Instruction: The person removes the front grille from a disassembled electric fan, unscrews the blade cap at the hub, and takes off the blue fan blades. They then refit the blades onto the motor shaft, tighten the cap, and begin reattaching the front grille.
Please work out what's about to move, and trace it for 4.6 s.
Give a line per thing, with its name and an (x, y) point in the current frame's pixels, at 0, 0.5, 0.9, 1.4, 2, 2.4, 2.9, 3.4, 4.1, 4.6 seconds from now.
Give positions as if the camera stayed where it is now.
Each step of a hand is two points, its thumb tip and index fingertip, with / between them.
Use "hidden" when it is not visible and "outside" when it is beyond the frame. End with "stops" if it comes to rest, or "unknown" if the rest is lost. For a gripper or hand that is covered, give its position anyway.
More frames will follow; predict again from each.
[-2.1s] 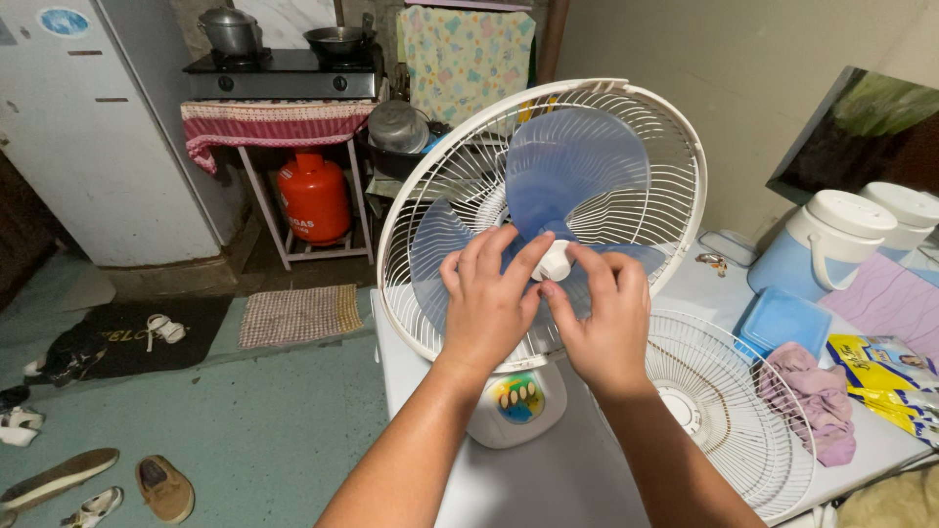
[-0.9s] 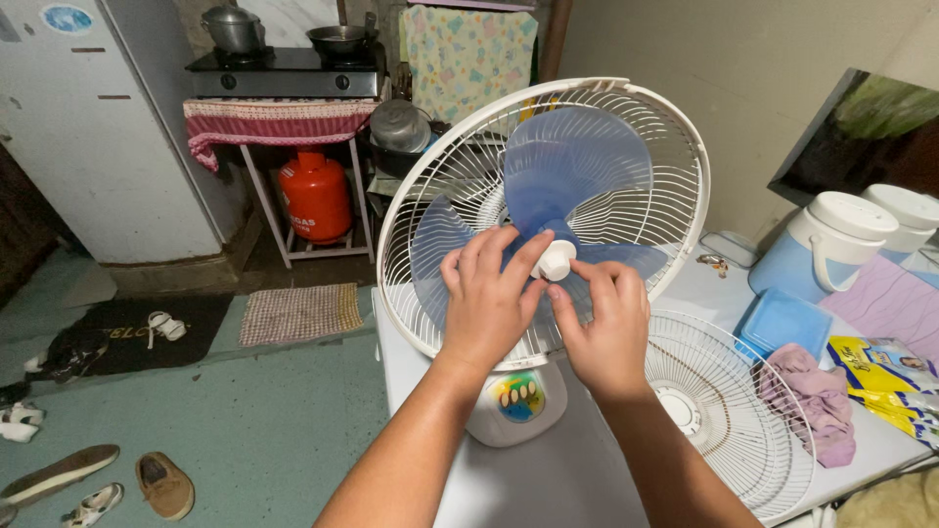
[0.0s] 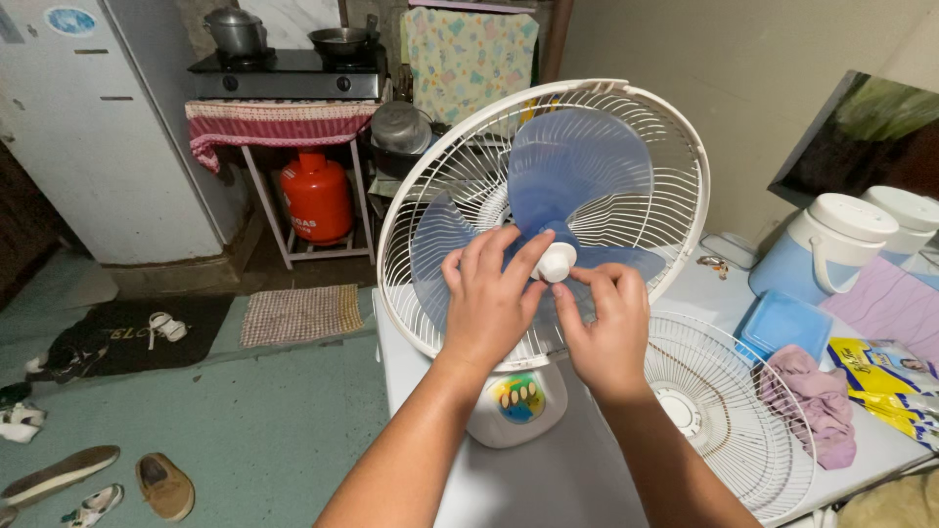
right hand: (556, 288)/(575, 263) (557, 294)/(572, 262) (551, 291)/(570, 257) (543, 270)/(574, 270) (550, 264)/(579, 274) (543, 274)/(572, 262) (545, 274)/(575, 259) (543, 275)/(573, 255) (541, 272)/(568, 258) (548, 268)/(574, 258)

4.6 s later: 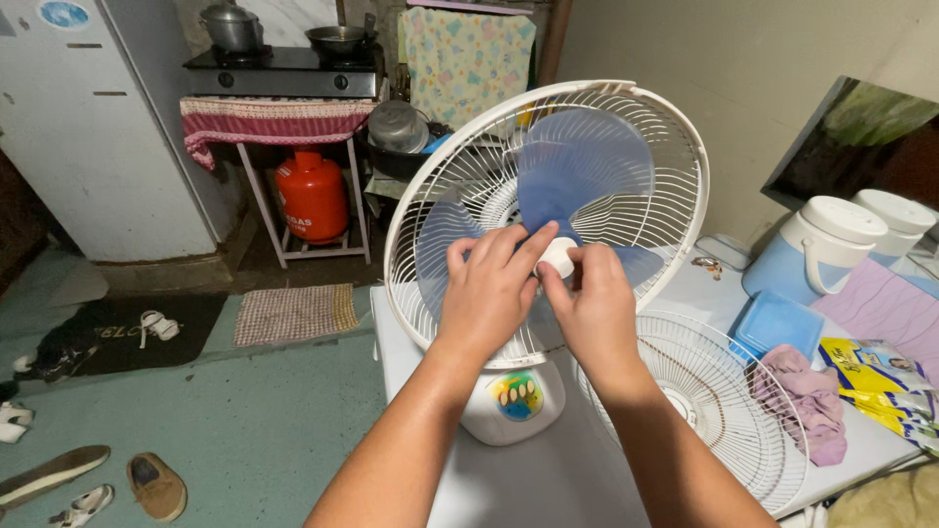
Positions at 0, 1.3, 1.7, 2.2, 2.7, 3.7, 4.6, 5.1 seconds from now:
left hand: (535, 283)/(552, 225) (516, 298)/(501, 251) (516, 294)/(504, 247) (517, 290)/(506, 241) (516, 292)/(507, 243) (512, 292)/(503, 243) stops
right hand: (544, 268)/(569, 259) (557, 247)/(584, 254) (557, 263)/(570, 235) (561, 266)/(570, 242) (558, 267)/(566, 246) (555, 260)/(574, 241) (555, 257)/(592, 249) (558, 256)/(593, 240)

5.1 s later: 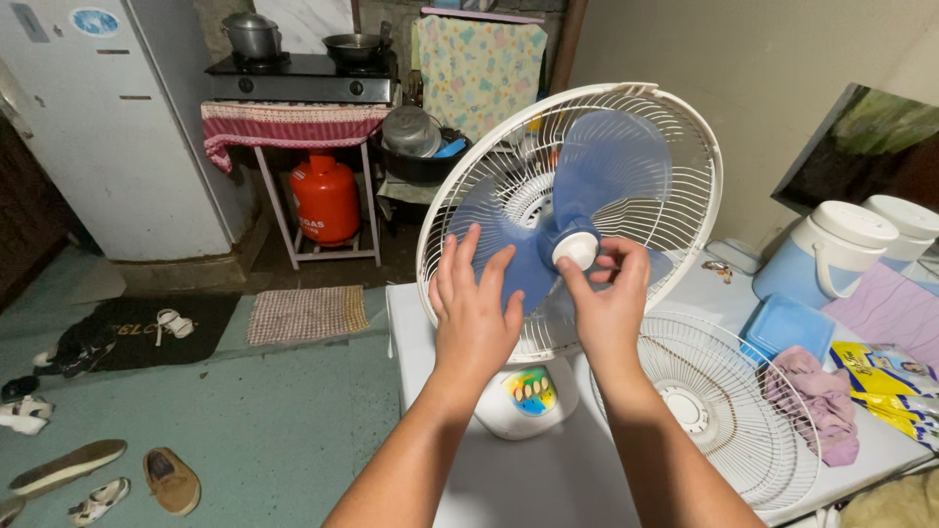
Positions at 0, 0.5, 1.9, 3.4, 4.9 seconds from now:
left hand: (519, 298)/(510, 251) (517, 298)/(508, 250) (512, 291)/(500, 238) (510, 285)/(498, 232) (511, 281)/(496, 229)
right hand: (566, 260)/(602, 245) (562, 258)/(590, 243) (552, 267)/(574, 265) stops

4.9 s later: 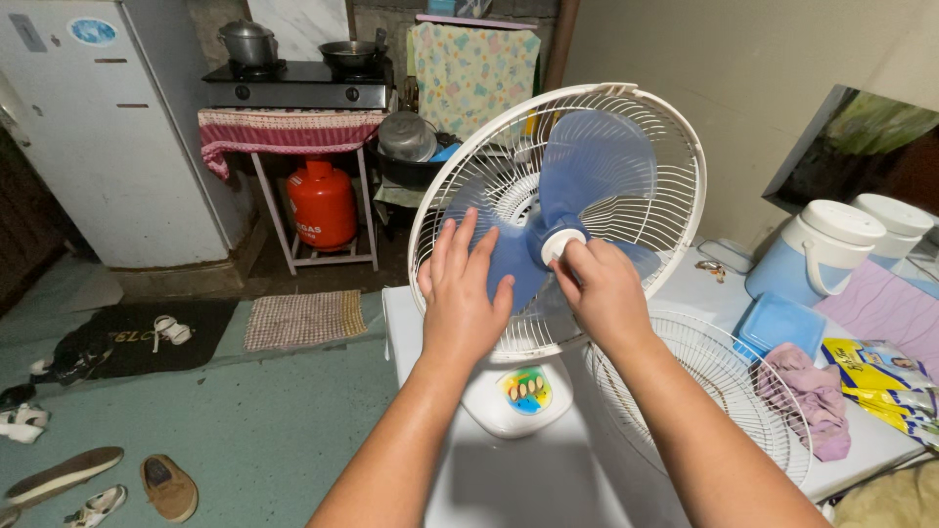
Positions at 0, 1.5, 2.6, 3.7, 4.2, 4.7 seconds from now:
white blade cap: (560, 248) (558, 246) (549, 250) (539, 258) (533, 255) (518, 249)
blue fan blades: (553, 220) (550, 221) (544, 225) (535, 229) (524, 226) (512, 222)
white electric fan body with rear grille: (553, 239) (553, 239) (544, 242) (531, 246) (524, 243) (511, 239)
left hand: (508, 284)/(493, 232) (505, 286)/(493, 235) (499, 293)/(485, 241) (515, 298)/(517, 246) (507, 299)/(508, 245) (512, 317)/(509, 263)
right hand: (554, 266)/(574, 265) (551, 246)/(576, 247) (540, 256)/(563, 263) (528, 273)/(551, 268) (523, 271)/(544, 258) (534, 281)/(547, 259)

